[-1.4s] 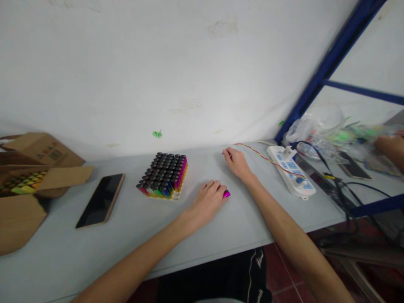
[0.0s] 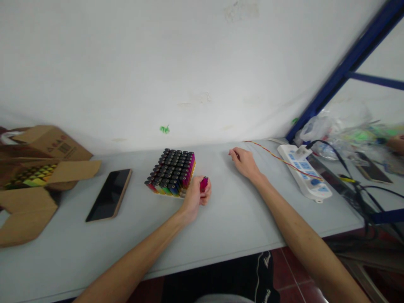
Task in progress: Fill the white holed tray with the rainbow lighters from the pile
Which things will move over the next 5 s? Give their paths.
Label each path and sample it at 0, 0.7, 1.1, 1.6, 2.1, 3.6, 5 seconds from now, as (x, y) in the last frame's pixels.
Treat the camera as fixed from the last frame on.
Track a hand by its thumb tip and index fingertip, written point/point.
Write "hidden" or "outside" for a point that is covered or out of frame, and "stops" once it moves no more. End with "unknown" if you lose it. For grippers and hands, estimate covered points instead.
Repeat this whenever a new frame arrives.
pink and gold lighter: (203, 186) (196, 179) (184, 189) (183, 188) hidden hidden hidden
white holed lighter tray: (177, 163) (177, 163) (177, 163) (177, 163) (177, 163) (200, 165) (203, 174)
white holed lighter tray: (167, 184) (167, 184) (167, 184) (167, 184) (167, 184) (161, 190) (161, 162)
left hand: (206, 177)/(204, 191) (204, 179)/(205, 177) (186, 188)/(185, 186) (185, 188)/(189, 182) (158, 156)/(163, 153) (150, 167)/(164, 159) (129, 152)/(131, 146)
right hand: (230, 150)/(230, 158) (229, 151)/(231, 159) (229, 151)/(231, 159) (229, 152)/(229, 158) (227, 157)/(226, 158) (184, 153)/(192, 149) (189, 168)/(200, 156)

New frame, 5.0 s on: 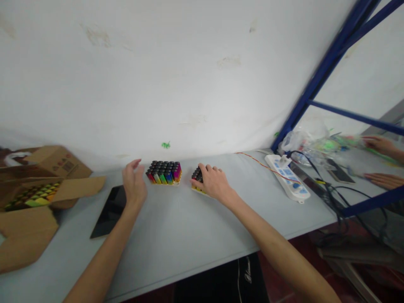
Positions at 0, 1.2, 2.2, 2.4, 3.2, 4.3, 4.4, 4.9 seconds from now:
white holed lighter tray: (203, 184) (213, 180) (205, 184) stops
bunch of rainbow lighters: hidden hidden hidden hidden (215, 179) (220, 177) (221, 177) (234, 177)
left hand: (136, 168)/(137, 162) (220, 188)/(210, 159) (214, 197)/(209, 167) (214, 196)/(209, 168) (214, 196)/(207, 166) (214, 195)/(209, 171) stops
right hand: (191, 180)/(200, 168) (209, 158)/(210, 165) (209, 167)/(206, 168) (210, 168)/(206, 168) (215, 167)/(211, 168) (221, 166)/(218, 170) (222, 166)/(219, 170) (233, 165)/(231, 170)

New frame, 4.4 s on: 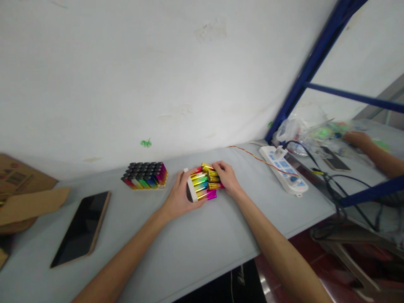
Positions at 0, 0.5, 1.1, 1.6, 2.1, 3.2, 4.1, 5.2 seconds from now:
white holed lighter tray: (192, 187) (192, 187) (192, 187) (191, 187) (192, 187) (201, 199) (184, 193) (193, 191)
bunch of rainbow lighters: (213, 176) (227, 174) (225, 176) (222, 174) (217, 167) (222, 163) stops
bunch of rainbow lighters: hidden hidden hidden hidden hidden (214, 197) (224, 184) (227, 181)
left hand: (205, 198)/(199, 170) (205, 198)/(199, 170) (205, 200)/(198, 171) (205, 199)/(198, 171) (205, 199)/(199, 170) (214, 214)/(204, 174) (197, 206)/(192, 178) (208, 204)/(197, 169)
right hand: (213, 163)/(211, 168) (225, 161)/(224, 166) (223, 161)/(222, 165) (218, 174)/(215, 164) (212, 164)/(211, 161) (210, 185)/(204, 176) (215, 188)/(212, 172) (194, 184)/(190, 176)

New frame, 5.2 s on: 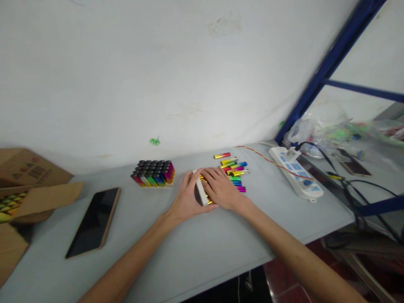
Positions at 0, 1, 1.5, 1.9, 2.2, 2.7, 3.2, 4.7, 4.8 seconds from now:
white holed lighter tray: (201, 190) (196, 188) (198, 188) (188, 188) (186, 195) (137, 229) (139, 230) (149, 179) (149, 179)
white holed lighter tray: (153, 177) (153, 177) (153, 177) (153, 177) (153, 177) (152, 178) (160, 182) (185, 183) (185, 183)
left hand: (215, 204)/(205, 169) (211, 207)/(201, 168) (213, 207)/(202, 169) (202, 206)/(193, 172) (199, 210)/(191, 189) (157, 226)/(137, 219) (150, 238)/(139, 221) (186, 196)/(171, 172) (193, 196)/(173, 169)
right hand: (202, 183)/(197, 175) (205, 185)/(202, 177) (200, 191)/(195, 180) (206, 187)/(201, 178) (204, 185)/(199, 179) (155, 187)/(155, 162) (139, 185)/(145, 168) (168, 168)/(178, 162) (170, 164)/(179, 162)

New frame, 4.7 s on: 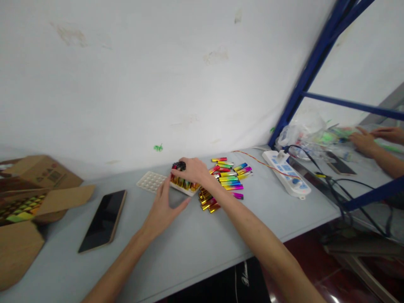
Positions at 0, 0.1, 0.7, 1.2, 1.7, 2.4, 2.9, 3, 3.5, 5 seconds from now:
white holed lighter tray: (185, 184) (185, 185) (185, 184) (185, 184) (192, 183) (192, 184) (191, 184) (191, 184) (193, 183) (195, 183)
bunch of rainbow lighters: hidden hidden hidden hidden hidden hidden hidden hidden (206, 179) (212, 173)
left hand: (186, 196)/(173, 175) (192, 196)/(175, 171) (199, 189)/(187, 164) (200, 190)/(189, 164) (206, 191)/(198, 164) stops
right hand: (170, 171)/(179, 166) (172, 167)/(180, 166) (186, 160)/(192, 166) (189, 160)/(193, 165) (198, 161)/(202, 168) (199, 163)/(201, 165) (201, 164)/(204, 158) (201, 164)/(203, 160) (204, 164)/(201, 163) (211, 160)/(210, 165)

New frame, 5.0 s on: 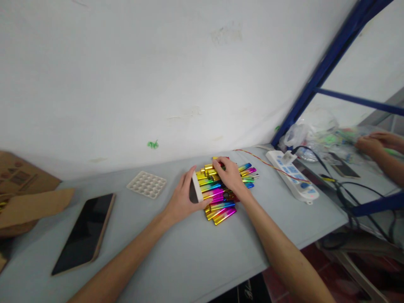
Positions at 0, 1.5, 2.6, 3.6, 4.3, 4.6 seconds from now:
bunch of rainbow lighters: (215, 174) (226, 179) hidden hidden hidden hidden
right hand: (214, 161)/(212, 166) (224, 164)/(222, 167) (199, 180)/(195, 172) (201, 180)/(195, 173) (210, 175)/(205, 171) (217, 169)/(211, 169)

